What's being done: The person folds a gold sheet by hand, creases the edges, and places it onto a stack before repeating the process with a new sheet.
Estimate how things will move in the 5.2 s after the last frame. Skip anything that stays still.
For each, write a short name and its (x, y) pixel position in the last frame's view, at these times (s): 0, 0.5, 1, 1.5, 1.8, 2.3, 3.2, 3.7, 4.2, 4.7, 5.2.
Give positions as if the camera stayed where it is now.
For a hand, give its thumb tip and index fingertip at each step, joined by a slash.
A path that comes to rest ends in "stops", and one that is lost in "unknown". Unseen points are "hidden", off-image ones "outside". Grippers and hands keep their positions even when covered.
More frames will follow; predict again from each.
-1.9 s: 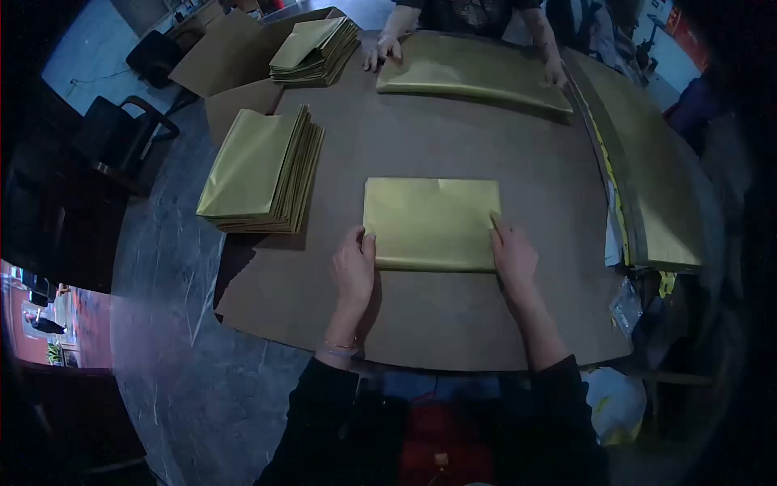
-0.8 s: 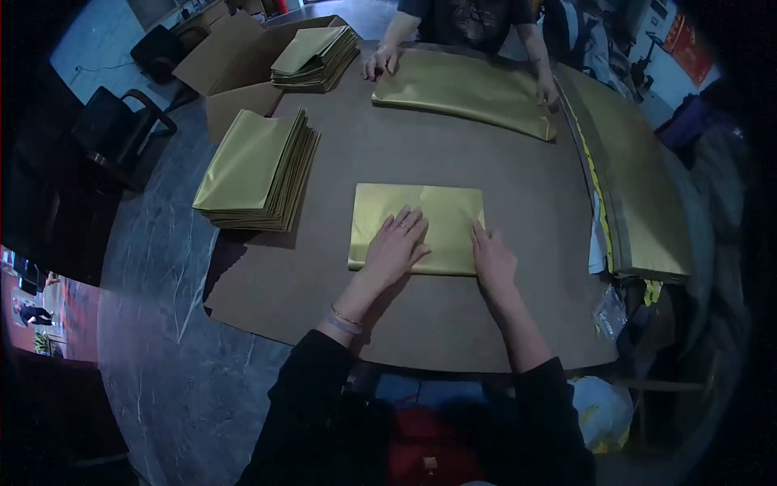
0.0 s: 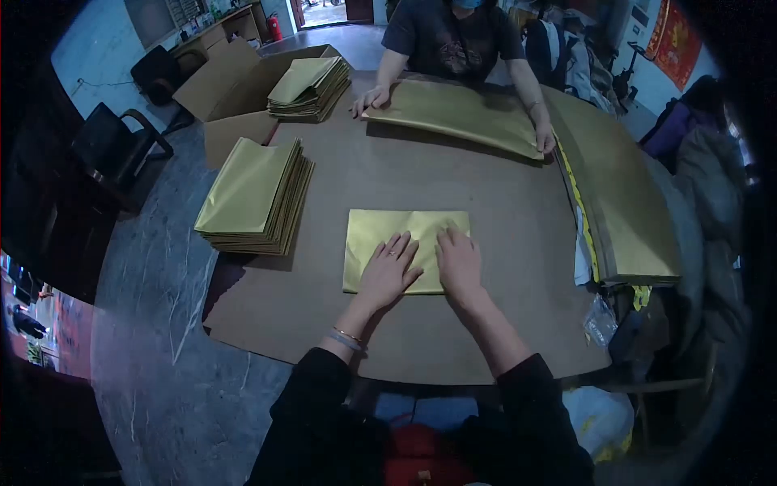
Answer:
left hand: (421, 269)/(413, 242) (417, 268)/(411, 239) (428, 234)/(414, 209) (428, 232)/(410, 209) (427, 232)/(410, 209) (426, 232)/(409, 209) (380, 228)/(355, 210) (374, 254)/(354, 232) (366, 253)/(351, 232) (354, 257)/(334, 237) (392, 265)/(373, 238)
right hand: (437, 248)/(440, 228) (436, 235)/(449, 214) (437, 234)/(452, 214) (446, 229)/(461, 212) unknown

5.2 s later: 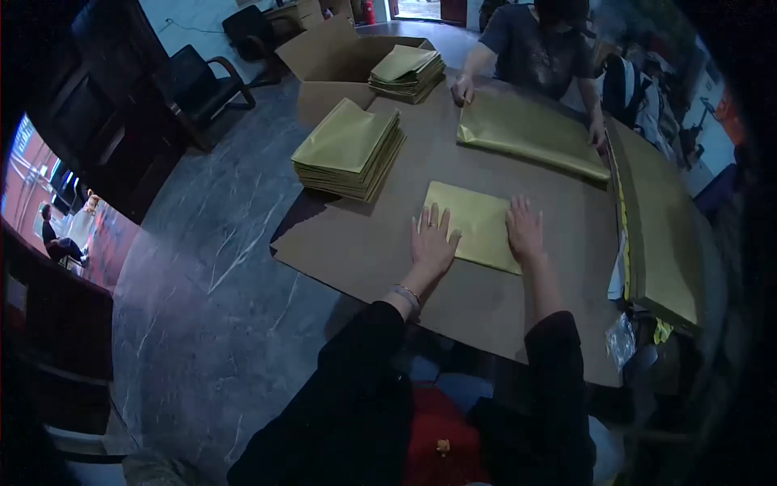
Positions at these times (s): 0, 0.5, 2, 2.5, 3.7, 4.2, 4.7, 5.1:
small folded gold sheet: (472, 226) (459, 240) (348, 132) (353, 133) (398, 129) stops
large gold sheet with pale back: (660, 225) (660, 225) (660, 225) (660, 225) (661, 237) stops
left hand: (459, 233)/(448, 206) (466, 268)/(446, 266) (315, 135)/(304, 139) (307, 137)/(297, 124) (644, 279)/(651, 281) (652, 274)/(649, 274) stops
right hand: (507, 216)/(513, 199) (505, 213)/(515, 215) (464, 277)/(463, 276) (468, 280)/(464, 279) (652, 297)/(653, 290) (655, 293)/(658, 284) (654, 294)/(655, 291) (654, 295)/(654, 292)

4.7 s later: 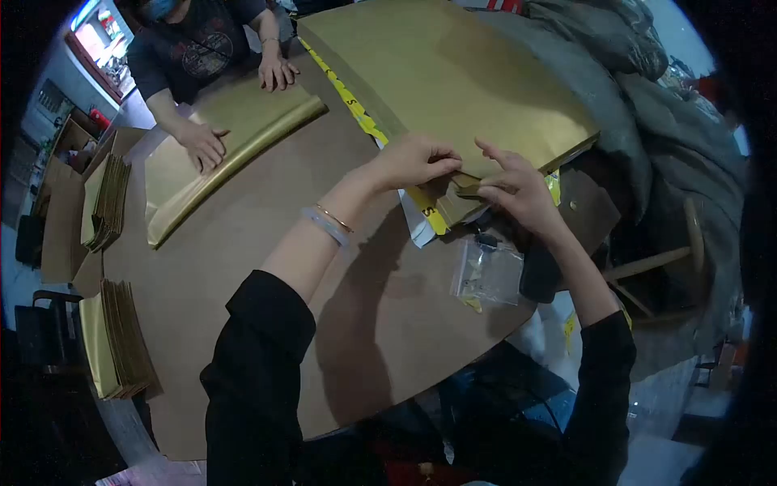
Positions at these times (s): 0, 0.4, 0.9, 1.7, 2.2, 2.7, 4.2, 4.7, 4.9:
large gold sheet with pale back: (454, 89) (451, 87) (451, 89) (458, 87) (457, 84) (457, 85) (451, 54) (465, 96) (405, 188)
left hand: (456, 165)/(454, 161) (458, 176)/(459, 169) (457, 164)/(452, 163) (460, 166)/(457, 165) (456, 169)/(455, 167) (457, 178)/(455, 174) (444, 101)/(435, 120) (371, 241)/(382, 220) (240, 373)/(241, 358)
right hand: (484, 193)/(484, 184) (484, 192)/(483, 184) (484, 195)/(487, 182) (485, 177)/(481, 169) (477, 187)/(484, 178) (481, 167)/(481, 175) (467, 216)/(469, 178) (484, 201)/(490, 168) (536, 207)/(538, 178)

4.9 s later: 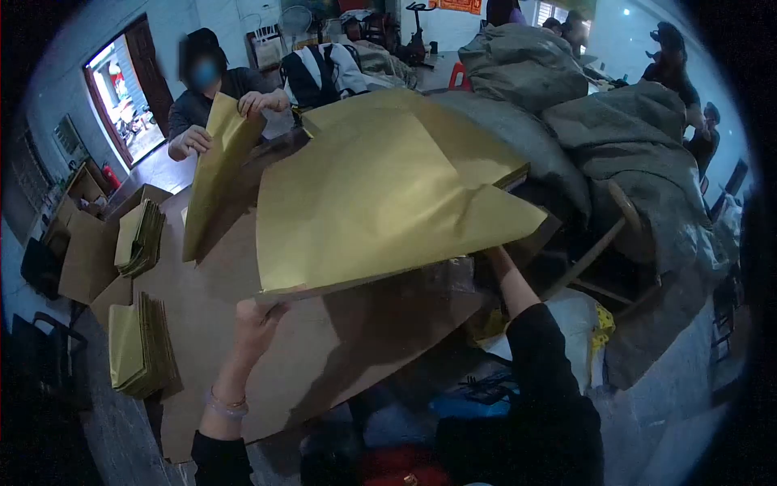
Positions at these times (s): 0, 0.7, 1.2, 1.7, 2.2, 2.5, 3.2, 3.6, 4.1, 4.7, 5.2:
large gold sheet with pale back: (376, 200) (234, 383) (133, 379) (221, 279) (270, 324) (269, 330) (266, 329) (259, 341) (269, 344) (273, 331) (269, 321)
left hand: (284, 303)/(286, 292) (90, 427)/(92, 411) unknown
right hand: (466, 216)/(467, 199) (359, 297)/(344, 285) (271, 124)/(282, 118) (299, 153)/(301, 162) (333, 223)/(345, 199) (328, 230)/(338, 202) (381, 342)/(357, 337) (384, 354)/(356, 355) (396, 325)/(391, 323) (360, 268)/(357, 265) (358, 256)/(363, 259)

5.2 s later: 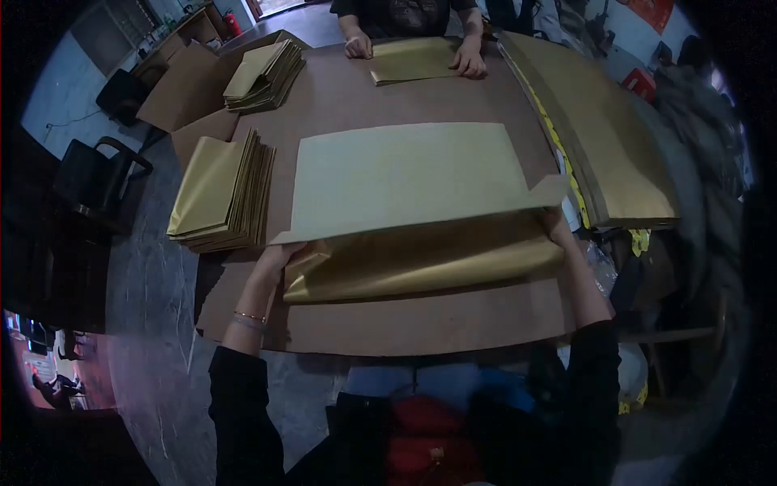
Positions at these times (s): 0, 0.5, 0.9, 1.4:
large gold sheet with pale back: (415, 225) (413, 217) (413, 218) (411, 204)
left hand: (306, 236)/(309, 235) (285, 246)/(297, 252) (297, 270)/(298, 274) (291, 251)/(288, 259)
right hand: (533, 206)/(532, 210) (536, 199)/(535, 213) (536, 216)/(540, 228) (538, 198)/(531, 218)

